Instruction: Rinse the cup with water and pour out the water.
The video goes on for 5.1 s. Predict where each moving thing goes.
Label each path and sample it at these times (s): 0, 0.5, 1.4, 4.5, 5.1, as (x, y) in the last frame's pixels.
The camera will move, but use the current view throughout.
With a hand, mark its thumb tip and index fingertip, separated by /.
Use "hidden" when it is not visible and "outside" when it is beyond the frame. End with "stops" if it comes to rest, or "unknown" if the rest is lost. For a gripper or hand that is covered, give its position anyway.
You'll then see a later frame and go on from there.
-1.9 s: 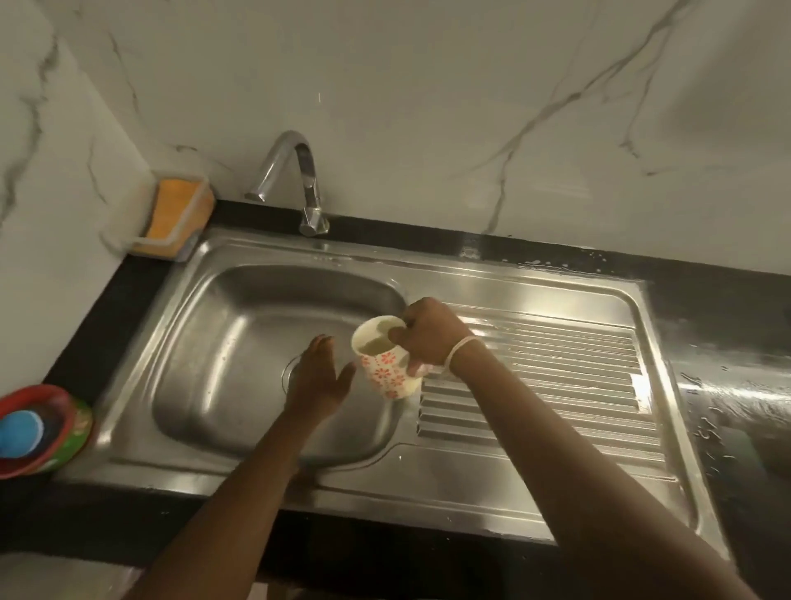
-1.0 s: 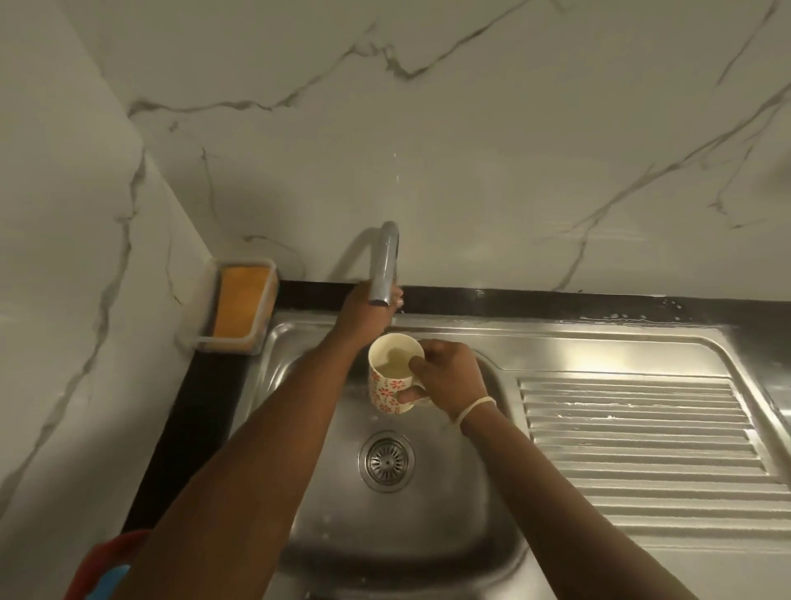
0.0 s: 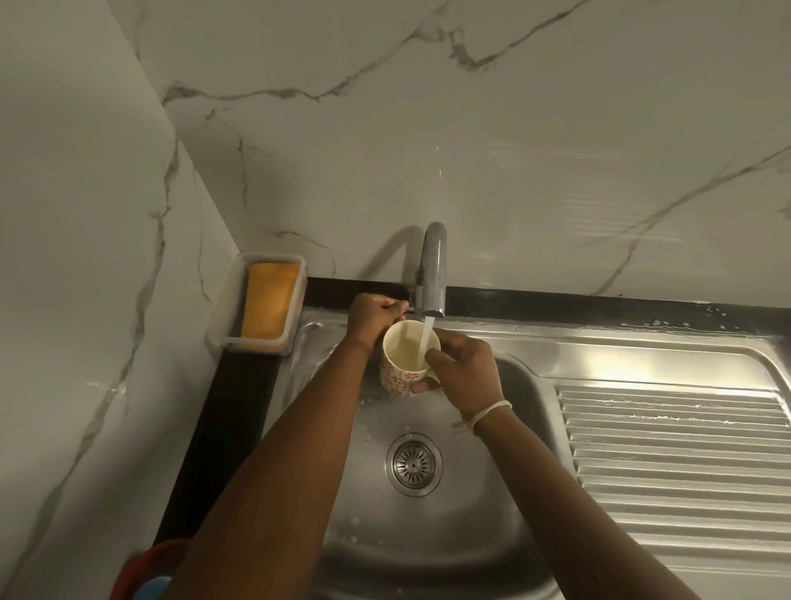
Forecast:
white mug with red flowers: (409, 356) (416, 351) (414, 358) (484, 501) (438, 375)
left hand: (405, 305)/(402, 308) (408, 305)/(403, 319) (409, 303)/(404, 321) (405, 504)/(398, 492) (422, 306)/(414, 293)
right hand: (427, 352)/(421, 335) (433, 350)/(427, 329) (428, 356)/(423, 336) (462, 452)/(467, 447) (453, 345)/(445, 346)

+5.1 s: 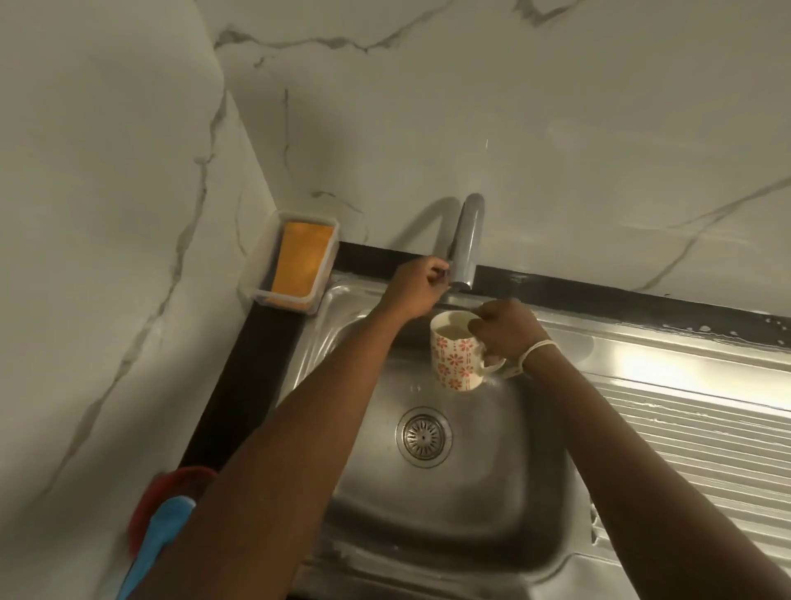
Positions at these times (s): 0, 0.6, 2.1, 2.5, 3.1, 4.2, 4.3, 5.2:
white mug with red flowers: (459, 351) (443, 331) (434, 337) (433, 338) (437, 342) (439, 346) (447, 357) outside
left hand: (450, 281)/(444, 267) (446, 288)/(444, 296) (442, 283)/(437, 294) (441, 285)/(438, 295) (446, 283)/(443, 295) (454, 280)/(440, 273) (461, 283)/(443, 266) outside/(581, 536)
right hand: (477, 324)/(469, 324) (462, 319)/(450, 304) (449, 329)/(442, 309) (446, 333)/(442, 313) (451, 342)/(445, 316) (459, 346)/(450, 322) (469, 357)/(459, 335) (674, 594)/(636, 557)

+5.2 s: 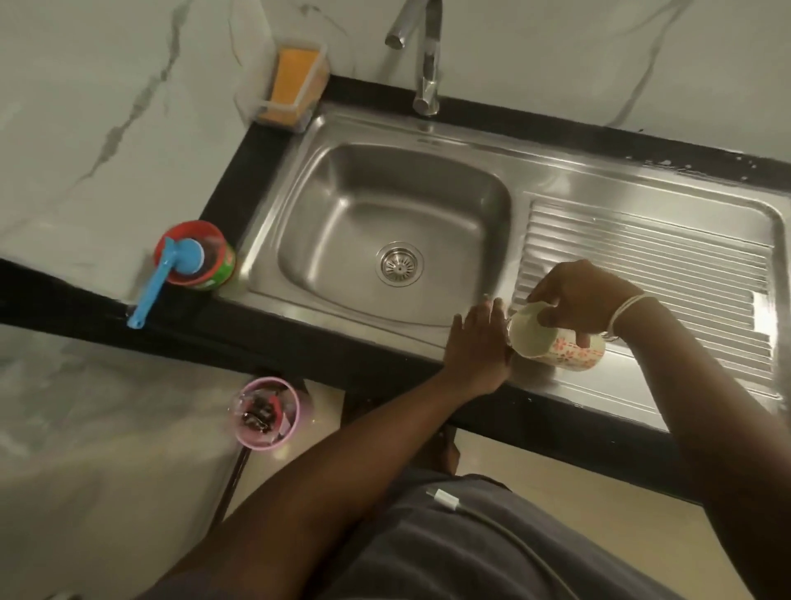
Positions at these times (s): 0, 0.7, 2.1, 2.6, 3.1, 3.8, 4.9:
white mug with red flowers: (555, 338) (330, 290) (365, 232) (445, 246) (426, 197) (397, 133) (388, 139)
left hand: (509, 352)/(496, 302) (307, 291)/(309, 283) (337, 238)/(343, 233) (423, 238)/(429, 239) (433, 62)/(419, 64) (411, 91)/(403, 100) (412, 97)/(401, 113)
right hand: (545, 315)/(528, 299) (304, 257)/(316, 258) (360, 206)/(366, 213) (456, 215)/(459, 223) (445, 182)/(438, 182) (411, 127)/(408, 113) (403, 128)/(399, 115)

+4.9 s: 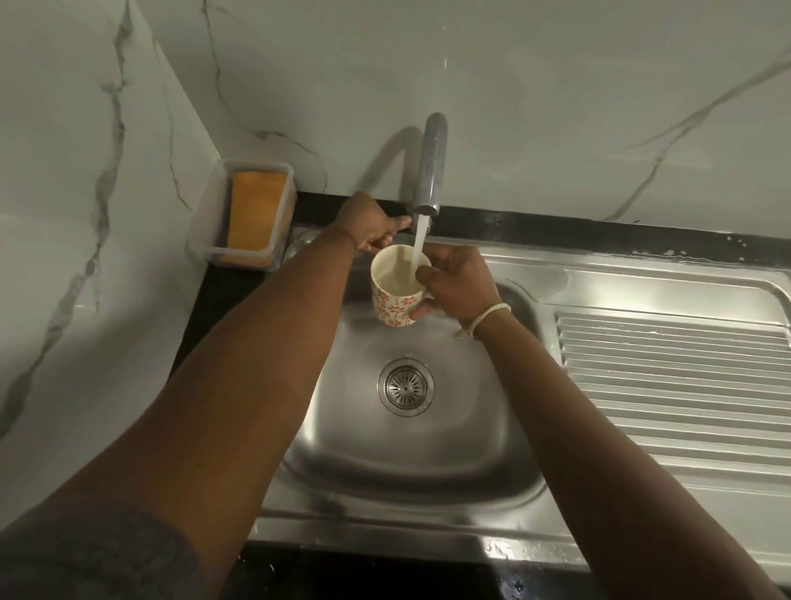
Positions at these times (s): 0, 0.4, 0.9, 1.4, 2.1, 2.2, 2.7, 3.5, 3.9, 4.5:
white mug with red flowers: (399, 285) (401, 285) (415, 291) (467, 372) (351, 412) (339, 433) (437, 417) (244, 299) (209, 330) hidden
left hand: (408, 221)/(393, 235) (408, 219)/(391, 237) (430, 215)/(417, 211) (468, 338)/(480, 342) (343, 353)/(342, 380) (336, 370)/(333, 398) (448, 354)/(441, 391) (282, 302)/(249, 290) (197, 336)/(185, 297) (202, 311)/(198, 287)
right hand: (417, 273)/(406, 255) (420, 275)/(409, 255) (438, 288)/(428, 266) (493, 360)/(490, 341) (353, 383)/(361, 393) (343, 405)/(349, 415) (447, 386)/(447, 395) (228, 361)/(243, 316) (168, 373)/(192, 337) (155, 361)/(190, 331)

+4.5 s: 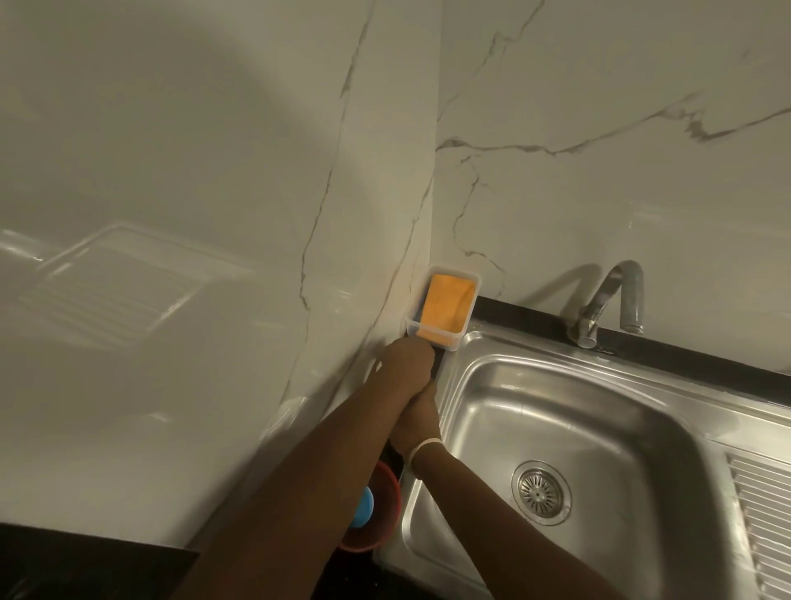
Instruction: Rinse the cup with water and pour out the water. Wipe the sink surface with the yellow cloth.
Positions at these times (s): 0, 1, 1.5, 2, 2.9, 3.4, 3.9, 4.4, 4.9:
orange-yellow cloth: (446, 307) (443, 309) (442, 306) (441, 303) (547, 345) (693, 453) outside outside outside
left hand: (420, 368)/(415, 350) (450, 383)/(436, 369) unknown
right hand: (385, 396)/(408, 381) (433, 298)/(434, 286) unknown

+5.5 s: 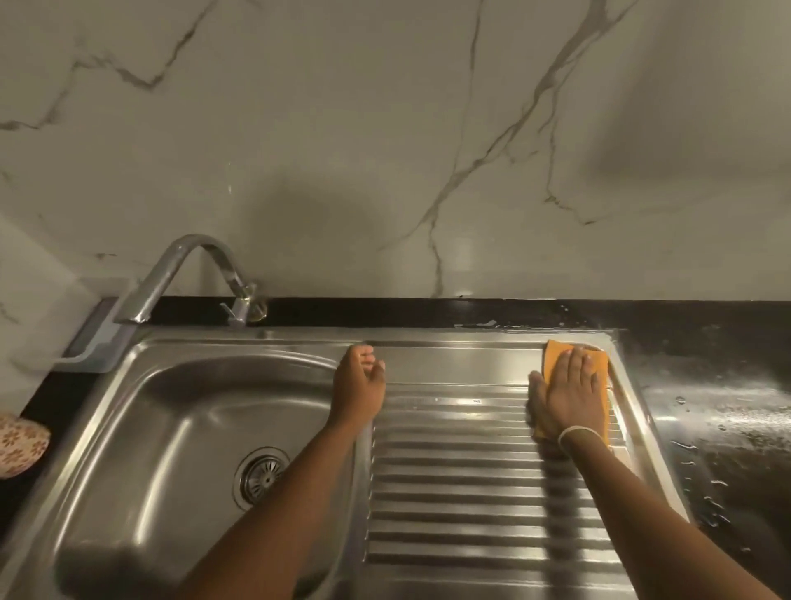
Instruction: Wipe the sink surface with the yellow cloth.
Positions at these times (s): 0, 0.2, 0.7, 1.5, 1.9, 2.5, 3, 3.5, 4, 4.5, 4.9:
orange-yellow cloth: (575, 391) (523, 389) (402, 392) (427, 401) (614, 435) (607, 443) (429, 445) (365, 500) (518, 517) (640, 558) (470, 565)
left hand: (380, 362)/(372, 351) (355, 356)/(344, 346) (308, 366)/(302, 357) (311, 373)/(309, 368) (385, 371)/(378, 364) (360, 395)/(355, 392) (285, 397)/(285, 390) (278, 431)/(278, 419) (372, 495)/(365, 478) (362, 502)/(356, 484) (289, 482)/(287, 467)
right hand: (540, 370)/(571, 354) (488, 367)/(523, 350) (367, 373)/(400, 348) (430, 393)/(422, 392) (640, 415)/(629, 415) (572, 420)/(583, 389) (392, 429)/(414, 394) (327, 517)/(323, 478) (490, 512)/(485, 465) (600, 539)/(609, 487) (421, 561)/(450, 502)

